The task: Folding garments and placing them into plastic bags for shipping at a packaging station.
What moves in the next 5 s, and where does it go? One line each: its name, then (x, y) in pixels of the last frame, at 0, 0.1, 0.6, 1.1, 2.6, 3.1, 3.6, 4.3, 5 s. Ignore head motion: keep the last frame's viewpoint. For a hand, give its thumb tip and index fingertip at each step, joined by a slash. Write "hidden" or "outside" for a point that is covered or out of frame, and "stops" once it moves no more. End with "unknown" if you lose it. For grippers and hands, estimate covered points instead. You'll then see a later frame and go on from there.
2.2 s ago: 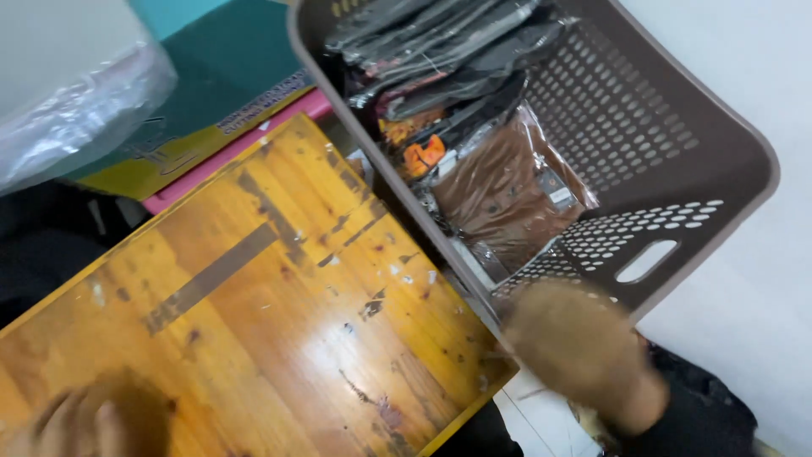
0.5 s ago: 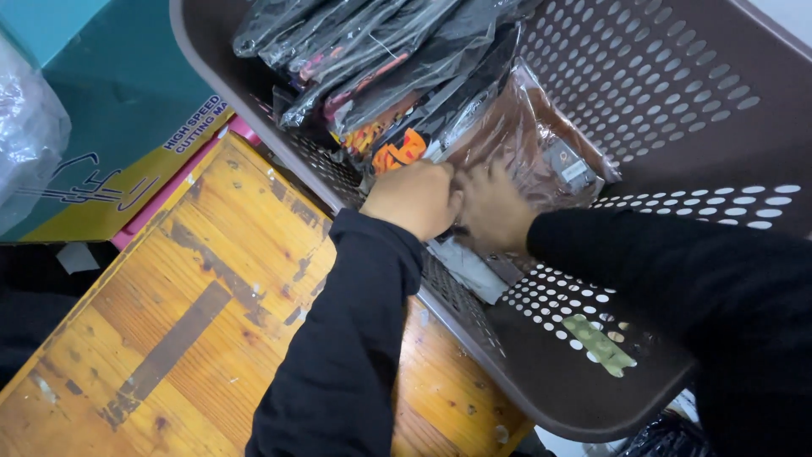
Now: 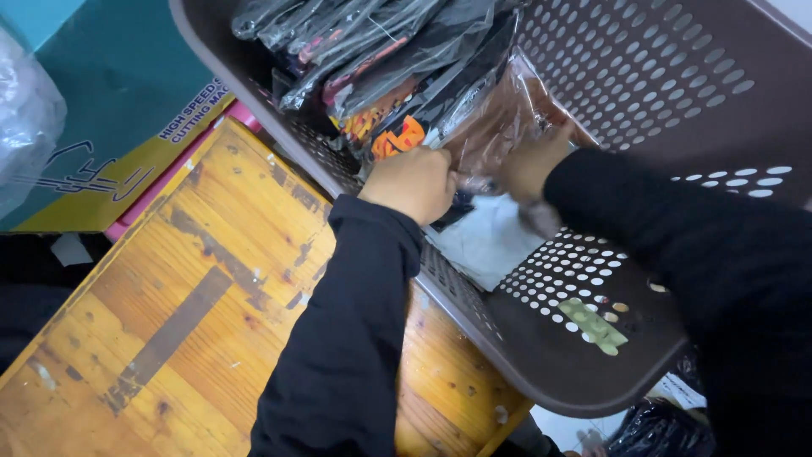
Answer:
folded brown buttoned shirt with tags: (507, 140) (512, 139) (490, 173) (454, 133) outside outside outside outside outside
crinkled clear plastic garment bag: (510, 136) (514, 135) (490, 173) (454, 133) outside outside outside outside outside
left hand: (448, 177)/(442, 177) (447, 178)/(442, 176) (512, 157)/(468, 176) (424, 131)/(438, 122) outside outside outside outside outside
right hand: (514, 186)/(523, 172) (527, 183)/(538, 173) (515, 207)/(503, 207) (580, 64)/(588, 63) (229, 324)/(206, 294) (260, 328)/(232, 301) (246, 356)/(205, 311) (267, 328)/(233, 304) (276, 288)/(262, 282)

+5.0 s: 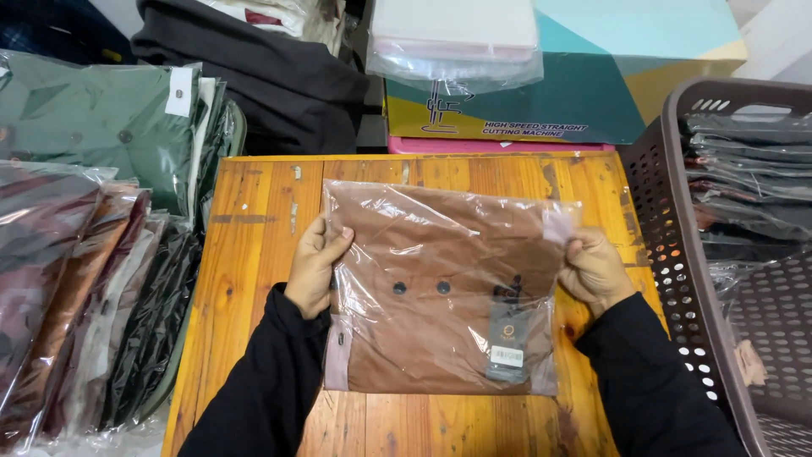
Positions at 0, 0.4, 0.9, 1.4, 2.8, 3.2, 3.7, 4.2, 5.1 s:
folded brown buttoned shirt with tags: (444, 292) (436, 295) (422, 290) (431, 303) (441, 342) (443, 352) (432, 345) (430, 336) (430, 291)
crinkled clear plastic garment bag: (444, 289) (436, 292) (421, 282) (441, 302) (461, 342) (470, 343) (474, 329) (468, 321) (402, 285)
left hand: (350, 232)/(345, 210) (373, 211)/(361, 183) (522, 397)/(482, 319) (397, 398)/(431, 364) outside/(430, 429) (395, 394)/(405, 384) (348, 243)/(345, 231) (346, 251)/(355, 237) (269, 235)/(266, 219)
right hand: (568, 247)/(557, 237) (524, 271)/(527, 255) (546, 278)/(538, 273) (589, 268)/(592, 250) (549, 282)/(540, 283) (638, 255)/(597, 237) (593, 261)/(647, 222) (514, 288)/(525, 270) (575, 252)/(590, 249)

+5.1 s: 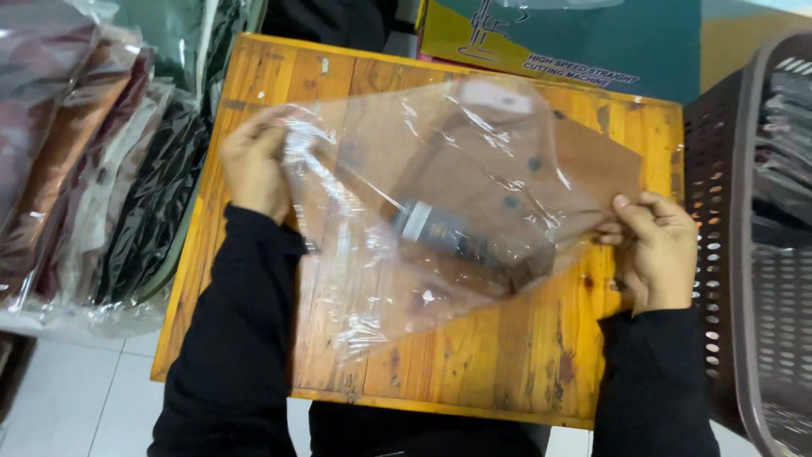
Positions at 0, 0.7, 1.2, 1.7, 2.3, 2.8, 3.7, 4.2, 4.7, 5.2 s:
folded brown buttoned shirt with tags: (514, 190) (582, 177) (581, 177) (569, 245) stops
crinkled clear plastic garment bag: (425, 209) (376, 208) (428, 278) (296, 366) (29, 414) outside hidden hidden hidden hidden
left hand: (288, 129)/(288, 109) (246, 154)/(229, 98) (412, 302)/(409, 264) (253, 410)/(271, 360) (72, 417)/(25, 426) outside (120, 275)/(119, 279) (56, 278)/(67, 274) outside (396, 301)/(399, 251)
right hand: (617, 200)/(634, 199) (608, 236)/(660, 222) (627, 240)/(654, 231) unknown

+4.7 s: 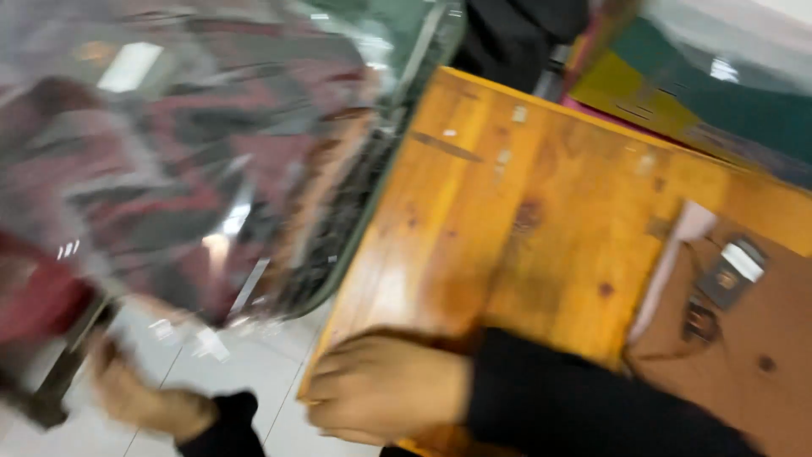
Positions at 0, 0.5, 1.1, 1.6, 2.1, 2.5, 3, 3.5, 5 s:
left hand: (116, 367)/(125, 334) (628, 429)/(636, 369) (681, 407)/(737, 371) (685, 427)/(719, 371) (693, 426)/(717, 369) (687, 429)/(719, 369) (683, 425)/(717, 371) (684, 429)/(716, 363) (692, 431)/(710, 359)
right hand: (322, 421)/(341, 416) outside outside (708, 404)/(693, 387) outside (703, 404)/(707, 400) (732, 422)/(715, 432) (718, 412)/(723, 397) (753, 433)/(747, 433)

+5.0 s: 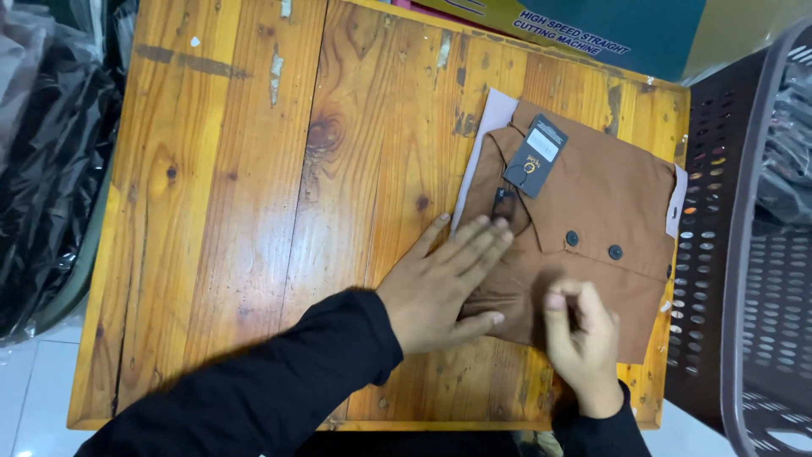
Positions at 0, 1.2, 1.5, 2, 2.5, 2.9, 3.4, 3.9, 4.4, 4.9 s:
folded brown buttoned shirt with tags: (568, 235) (568, 235) (568, 235) (568, 235) (568, 235) (568, 235) (568, 235) (568, 235) (540, 242) (496, 274)
left hand: (500, 311)/(508, 239) (483, 280)/(452, 279) (484, 279)/(452, 277) (477, 275)/(456, 268) (488, 282)/(498, 248) (555, 260)/(578, 209) (558, 261)/(578, 209) (559, 282)/(578, 245) (538, 256)/(538, 181) (499, 131)/(487, 78)
right hand: (551, 296)/(549, 298) (498, 299)/(513, 264) (538, 293)/(532, 301) (525, 278)/(540, 287) (750, 270)/(776, 270) (575, 252)/(572, 239) (581, 262)/(575, 258) (696, 282)/(768, 252) (635, 257)/(665, 218) (597, 180)/(616, 171)

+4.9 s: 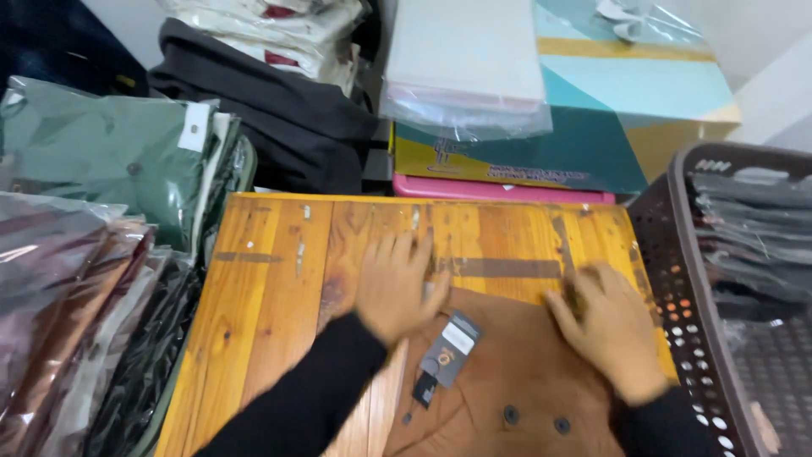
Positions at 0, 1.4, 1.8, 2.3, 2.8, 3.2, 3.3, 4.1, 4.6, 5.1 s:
folded brown buttoned shirt with tags: (507, 394) (516, 384) (516, 384) (516, 384) (516, 380) (521, 389) (553, 420) (572, 450) outside outside
smooth new clear plastic bag: hidden (460, 85) (461, 81) (458, 257) (368, 375) (330, 342) (329, 335) (336, 325) (342, 312) (341, 303)
left hand: (448, 272)/(433, 238) (443, 127)/(417, 76) (433, 127)/(434, 94) (355, 277)/(353, 273) (273, 354)/(278, 324) (396, 449)/(409, 376) outside/(376, 389) (414, 400)/(421, 350) (424, 380)/(433, 334) (428, 358)/(431, 320)
right hand: (545, 295)/(563, 285) (482, 108)/(475, 106) (466, 123)/(461, 123) (496, 341)/(477, 343) (500, 374)/(498, 323) (534, 365)/(536, 316) (561, 402)/(567, 347) (542, 374)/(525, 349) (504, 394)/(493, 369) (479, 313)/(484, 310)

